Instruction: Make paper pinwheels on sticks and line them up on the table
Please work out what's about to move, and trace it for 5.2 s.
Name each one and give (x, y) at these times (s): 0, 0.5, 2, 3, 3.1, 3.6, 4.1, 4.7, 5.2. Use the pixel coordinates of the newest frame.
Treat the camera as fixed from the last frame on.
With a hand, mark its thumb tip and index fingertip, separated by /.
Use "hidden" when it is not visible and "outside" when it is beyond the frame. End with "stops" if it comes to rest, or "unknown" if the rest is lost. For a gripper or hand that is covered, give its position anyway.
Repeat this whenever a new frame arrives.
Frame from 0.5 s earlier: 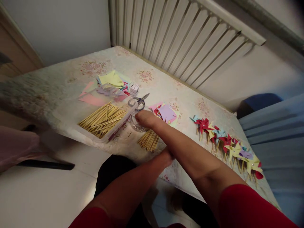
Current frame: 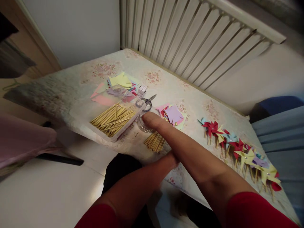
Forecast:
right hand: (146, 123)/(144, 123) (177, 118)/(171, 118) (217, 182)/(213, 181) (217, 182)/(213, 181) (217, 182)/(213, 181) (218, 180)/(213, 180) (207, 164)/(203, 165) (207, 168)/(201, 169) (208, 168)/(202, 168)

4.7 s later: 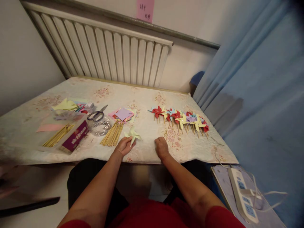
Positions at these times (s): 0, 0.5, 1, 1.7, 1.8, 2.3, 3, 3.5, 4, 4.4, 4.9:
pale green paper pinwheel: (133, 136) (133, 136) (134, 135) (135, 134) (134, 135) (134, 135) (141, 135) (145, 136) stops
right hand: (158, 142)/(155, 144) (158, 142)/(155, 143) (159, 142)/(156, 144) (158, 141)/(156, 142) (158, 141)/(156, 143) (160, 142)/(157, 142) (160, 142)/(157, 143) (161, 141)/(159, 142) (162, 140)/(160, 142) stops

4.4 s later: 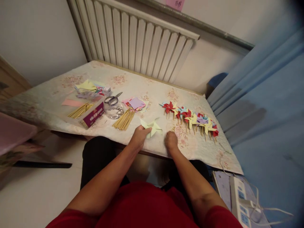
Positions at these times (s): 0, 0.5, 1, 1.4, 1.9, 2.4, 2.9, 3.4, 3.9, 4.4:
pale green paper pinwheel: (153, 127) (155, 128) (154, 129) (156, 131) stops
left hand: (154, 128)/(154, 125) (156, 130)/(155, 127) (155, 131)/(154, 128) (158, 132)/(158, 128) (159, 132)/(158, 128) (159, 133)/(159, 130) (158, 133)/(158, 129) (156, 133)/(156, 132) (154, 134)/(153, 136) (153, 133)/(152, 135)
right hand: (169, 136)/(168, 136) (169, 136)/(167, 135) (171, 132)/(169, 133) (165, 132)/(164, 133) (161, 134)/(160, 135) (160, 134)/(159, 136) (159, 135)/(158, 136) stops

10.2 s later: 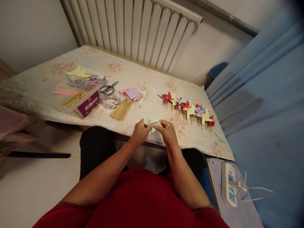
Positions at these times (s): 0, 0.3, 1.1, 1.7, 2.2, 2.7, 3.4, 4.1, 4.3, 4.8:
pale green paper pinwheel: (152, 124) (153, 124) (154, 126) (153, 126) (151, 126) (148, 126) (150, 130) (152, 130) stops
left hand: (153, 125)/(152, 124) (154, 126)/(152, 125) (155, 127)/(155, 124) (155, 127)/(155, 123) (155, 128)/(153, 124) (151, 129)/(150, 125) (151, 132)/(152, 128) (154, 132)/(154, 128) stops
right hand: (155, 126)/(155, 125) (155, 126)/(155, 125) (156, 127)/(157, 127) (156, 128)/(155, 128) (154, 129)/(155, 129) (149, 128)/(152, 130) (151, 131)/(154, 134) (154, 131)/(155, 133) (155, 129)/(155, 130) (154, 130)/(155, 130)

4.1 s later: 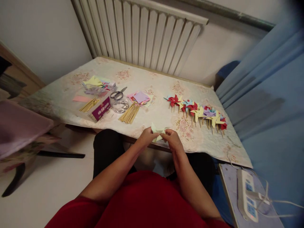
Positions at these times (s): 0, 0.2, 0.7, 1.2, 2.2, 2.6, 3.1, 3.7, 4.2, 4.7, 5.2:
pale green paper pinwheel: (159, 132) (159, 131) (160, 132) (160, 134) (173, 129) stops
thin bamboo stick: hidden hidden hidden hidden hidden hidden (140, 118) (154, 121) (154, 121) (155, 122) (153, 124)
left hand: (161, 134)/(161, 131) (162, 133)/(161, 130) (162, 133)/(162, 131) (160, 134)/(159, 133) (131, 115)/(132, 115) (132, 116)/(132, 115) (141, 120)/(141, 120) (155, 127)/(155, 125) (156, 124)/(154, 125) (156, 124)/(157, 121) (155, 124)/(156, 123)
right hand: (161, 133)/(162, 136) (162, 132)/(162, 133) (161, 133)/(162, 132) (162, 133)/(166, 136) (175, 128)/(177, 130) stops

